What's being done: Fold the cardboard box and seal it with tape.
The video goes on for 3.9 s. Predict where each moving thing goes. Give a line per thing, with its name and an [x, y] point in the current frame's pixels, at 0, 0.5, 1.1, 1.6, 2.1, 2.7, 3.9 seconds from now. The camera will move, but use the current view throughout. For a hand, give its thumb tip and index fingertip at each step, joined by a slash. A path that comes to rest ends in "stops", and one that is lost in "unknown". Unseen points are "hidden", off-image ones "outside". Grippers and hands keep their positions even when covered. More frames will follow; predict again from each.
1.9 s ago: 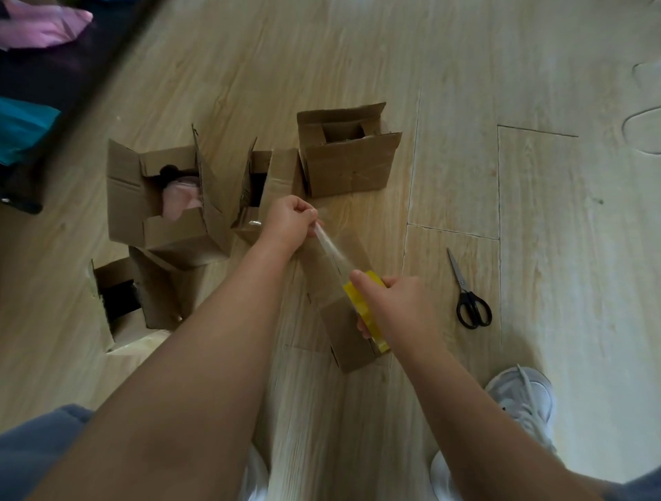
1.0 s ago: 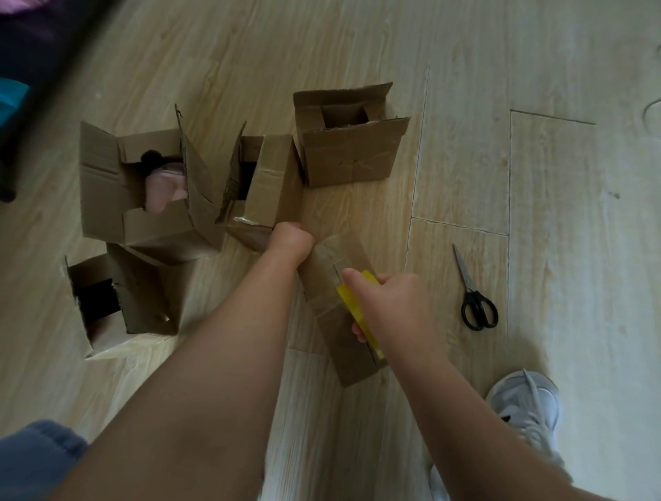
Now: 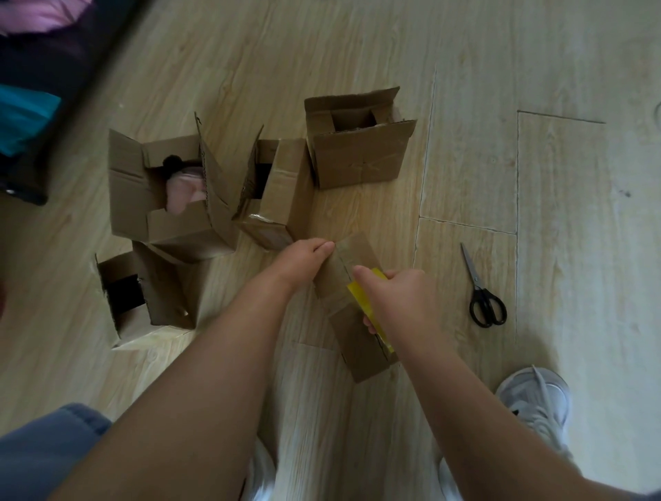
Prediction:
closed cardboard box: [351, 307] [352, 311] [355, 309] [359, 316] [355, 332] [351, 340] [356, 323]
yellow tape roll: [371, 308] [370, 311] [404, 367] [402, 358] [406, 366] [416, 381] [414, 393]
left hand: [332, 242]/[338, 248] [327, 239]/[332, 251] [327, 235]/[328, 246] [320, 231]/[321, 245] [328, 300]/[333, 319] [325, 317]/[320, 268] [318, 283]/[321, 241]
right hand: [356, 267]/[363, 298] [358, 300]/[361, 322] [373, 316]/[385, 346] [379, 325]/[388, 349] [384, 333]/[390, 355] [389, 339]/[418, 378] [399, 359]/[405, 388]

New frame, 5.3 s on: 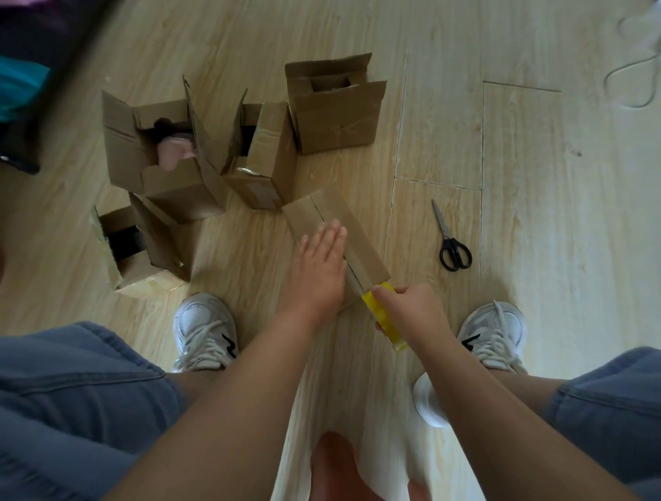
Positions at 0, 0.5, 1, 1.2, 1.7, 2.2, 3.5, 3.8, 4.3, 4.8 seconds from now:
closed cardboard box: [337, 240] [334, 242] [331, 218] [332, 221] [333, 222] [337, 213] stops
yellow tape roll: [386, 314] [385, 317] [375, 288] [368, 296] [368, 295] [377, 302] [373, 296] [375, 295] [365, 300] [365, 303]
left hand: [341, 253]/[338, 220] [339, 280]/[353, 243] [330, 251]/[343, 219] [326, 282]/[340, 276] [325, 273]/[337, 249] [330, 261]/[342, 238] [351, 272]/[350, 281] [352, 277]/[352, 279] [345, 285]/[335, 273] [352, 289]/[353, 284]
right hand: [377, 292]/[379, 311] [374, 290]/[375, 307] [366, 285]/[367, 295] [364, 290]/[364, 300] [359, 284]/[358, 298] [364, 280]/[365, 297] [350, 306]/[363, 304] [354, 306]/[365, 305] [349, 304]/[362, 298] [346, 329]/[359, 311]

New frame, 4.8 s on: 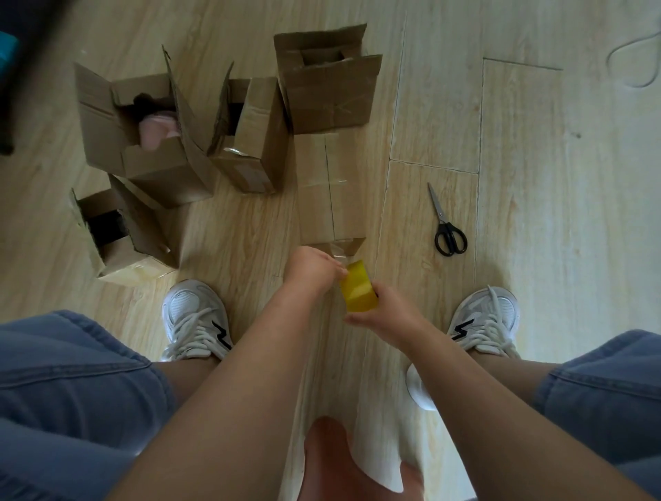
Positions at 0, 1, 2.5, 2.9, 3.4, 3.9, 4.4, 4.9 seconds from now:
yellow tape roll: [358, 288] [360, 294] [363, 321] [364, 330] [370, 342] [371, 354] [374, 372] [375, 375]
left hand: [345, 274]/[346, 269] [337, 268]/[344, 269] [328, 265]/[335, 268] [325, 253]/[339, 263] [320, 250]/[332, 258] [327, 258]/[329, 257] [306, 286]/[313, 276] [293, 250]/[307, 181]
right hand: [339, 315]/[353, 296] [338, 301]/[358, 310] [333, 322]/[349, 324] [332, 314]/[358, 327] [340, 317]/[352, 334] [339, 326]/[359, 345] [340, 334]/[365, 347] [339, 345]/[365, 359]

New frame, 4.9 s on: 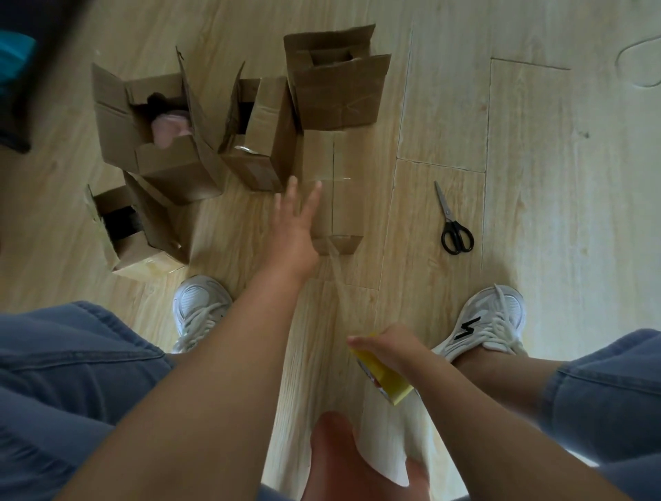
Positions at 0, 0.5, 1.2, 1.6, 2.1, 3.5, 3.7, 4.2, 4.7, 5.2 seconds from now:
closed cardboard box: [334, 191] [337, 181] [348, 193] [337, 183] [338, 195] [340, 184] [336, 185] [346, 189] stops
yellow tape roll: [382, 370] [395, 354] [425, 288] [410, 266] [416, 263] [388, 252] [385, 258] [388, 275] [375, 271] [368, 272]
left hand: [302, 246]/[316, 179] [335, 219]/[331, 173] [319, 170]/[317, 177] [306, 152]/[300, 154] [297, 173]/[298, 164] [361, 189]/[336, 148] [354, 188]/[333, 151] [361, 250]/[367, 258] [376, 244]/[373, 244] [369, 243]/[369, 243]
right hand: [346, 340]/[372, 354] [364, 319]/[387, 337] [394, 249]/[418, 278] [387, 228]/[420, 253] [388, 223]/[413, 254] [366, 247]/[373, 251] [373, 274]/[374, 261] [373, 285]/[369, 275] [363, 304]/[360, 288] [357, 300]/[361, 295]

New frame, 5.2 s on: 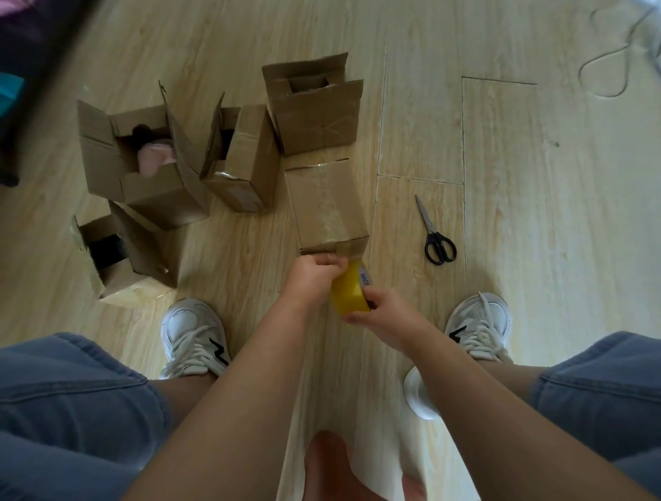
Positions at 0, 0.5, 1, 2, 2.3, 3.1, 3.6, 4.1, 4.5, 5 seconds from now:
closed cardboard box: [326, 209] [326, 210] [331, 212] [327, 211] [327, 211] [327, 211] [325, 211] [340, 241] [330, 225] [337, 247]
yellow tape roll: [351, 288] [349, 291] [350, 304] [355, 318] [354, 320] [360, 335] [362, 323] [381, 285] [362, 250] [371, 256]
left hand: [350, 260]/[350, 259] [341, 269]/[344, 265] [333, 267]/[344, 270] [337, 268]/[348, 270] [329, 264]/[337, 264] [326, 275]/[310, 269] [314, 246]/[311, 190] [318, 215]/[311, 195] [298, 189]/[293, 178] [305, 211]/[293, 207]
right hand: [341, 316]/[345, 311] [337, 317]/[343, 313] [334, 308]/[342, 315] [334, 315]/[341, 311] [336, 334]/[343, 329] [344, 314]/[352, 331] [350, 292]/[358, 322] [377, 249]/[395, 290] [353, 233]/[373, 266] [353, 226]/[375, 262]

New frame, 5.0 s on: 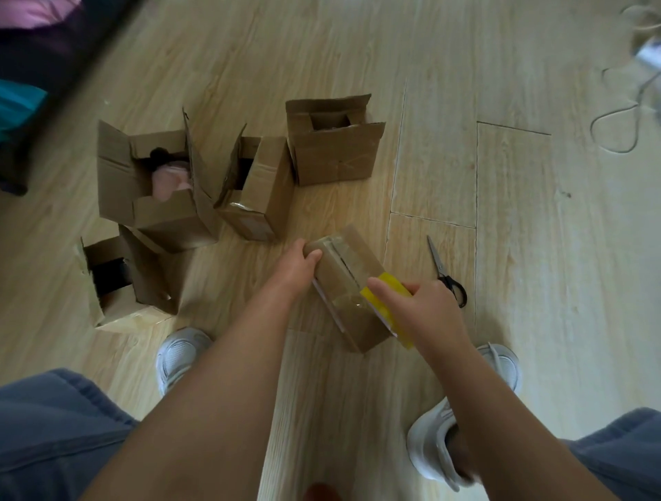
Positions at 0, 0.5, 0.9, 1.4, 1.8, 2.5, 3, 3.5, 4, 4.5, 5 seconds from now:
closed cardboard box: [349, 287] [349, 290] [358, 289] [362, 288] [361, 288] [339, 258] [333, 239] [336, 237] [342, 232] [347, 233] [352, 233]
yellow tape roll: [389, 309] [393, 313] [410, 338] [411, 348] [408, 346] [385, 314] [376, 312] [372, 316] [365, 312] [367, 323] [367, 324]
left hand: [319, 248]/[305, 242] [328, 268]/[339, 233] [331, 267]/[339, 232] [331, 266]/[339, 232] [333, 266]/[340, 233] [350, 264]/[342, 231] [343, 270]/[353, 242] [338, 296]/[345, 262] [334, 288]/[341, 286] [349, 295]/[349, 290] [351, 283]/[351, 286]
right hand: [372, 276]/[392, 315] [379, 280]/[394, 318] [391, 308]/[416, 343] [400, 323]/[421, 359] [396, 324]/[417, 361] [373, 290]/[384, 321] [370, 307]/[372, 318] [370, 308]/[366, 311] [361, 320]/[357, 314] [363, 314]/[356, 311] [362, 308]/[356, 310]

